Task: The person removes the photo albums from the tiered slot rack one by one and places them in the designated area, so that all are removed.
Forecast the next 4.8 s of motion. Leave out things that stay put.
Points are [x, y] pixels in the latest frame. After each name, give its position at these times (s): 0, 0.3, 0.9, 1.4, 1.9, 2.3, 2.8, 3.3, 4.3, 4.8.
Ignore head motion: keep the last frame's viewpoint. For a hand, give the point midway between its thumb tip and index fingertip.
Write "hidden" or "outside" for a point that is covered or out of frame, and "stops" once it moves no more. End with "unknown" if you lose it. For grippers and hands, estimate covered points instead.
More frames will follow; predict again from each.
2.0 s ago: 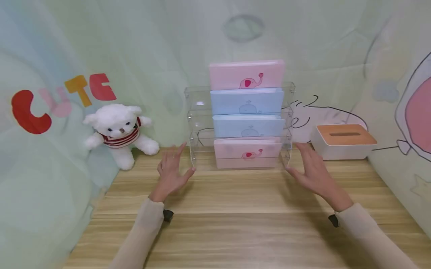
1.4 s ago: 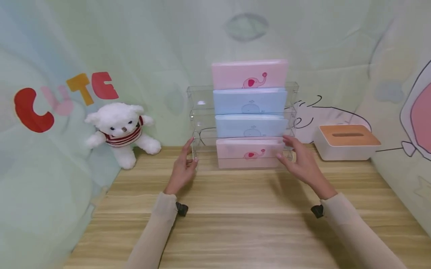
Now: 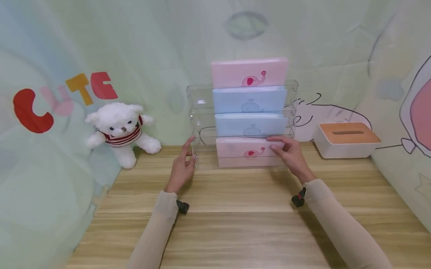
pink elephant photo album: [249, 152] [249, 152] [248, 144] [244, 142] [239, 163] [234, 182] [230, 182] [226, 184] stops
right hand: [260, 142] [260, 141] [262, 131] [261, 128] [253, 148] [245, 160] [241, 160] [238, 165] [247, 168] [259, 144]

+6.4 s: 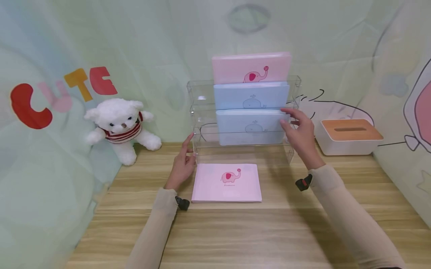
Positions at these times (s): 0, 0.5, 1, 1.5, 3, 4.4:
blue whale photo album: [251, 127] [252, 127] [251, 127] [257, 120] [288, 139] [299, 173]
right hand: [273, 115] [269, 115] [266, 114] [275, 105] [312, 122] [312, 145]

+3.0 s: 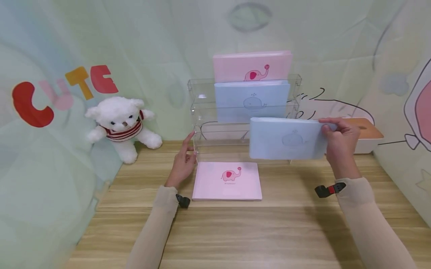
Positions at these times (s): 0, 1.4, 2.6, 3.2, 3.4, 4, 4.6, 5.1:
blue whale photo album: [289, 138] [300, 171] [296, 177] stops
right hand: [312, 121] [312, 144] [305, 157] [304, 156] [303, 154] [298, 128] [293, 110] [286, 102]

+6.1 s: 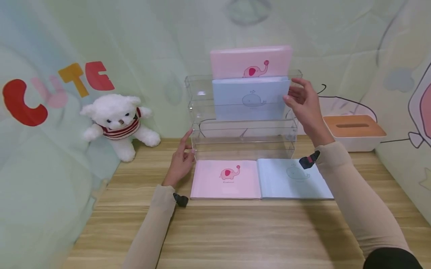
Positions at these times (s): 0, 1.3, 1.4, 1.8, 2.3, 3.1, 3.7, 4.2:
blue whale photo album: [251, 99] [251, 99] [251, 100] [251, 100] [250, 99] [252, 97] [252, 89] [251, 84]
right hand: [279, 87] [268, 81] [268, 81] [268, 82] [269, 81] [272, 77] [276, 70] [278, 65]

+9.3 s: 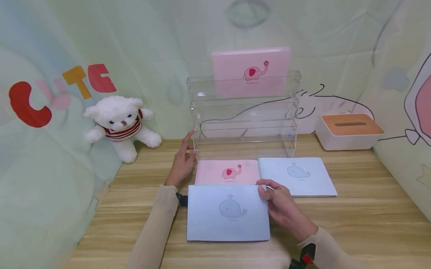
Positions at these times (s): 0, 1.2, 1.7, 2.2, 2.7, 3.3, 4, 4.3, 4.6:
blue whale photo album: [228, 212] [227, 222] stops
right hand: [247, 183] [245, 195] [247, 198] [250, 196] [259, 172] [274, 129] [279, 106] [283, 94] [288, 84]

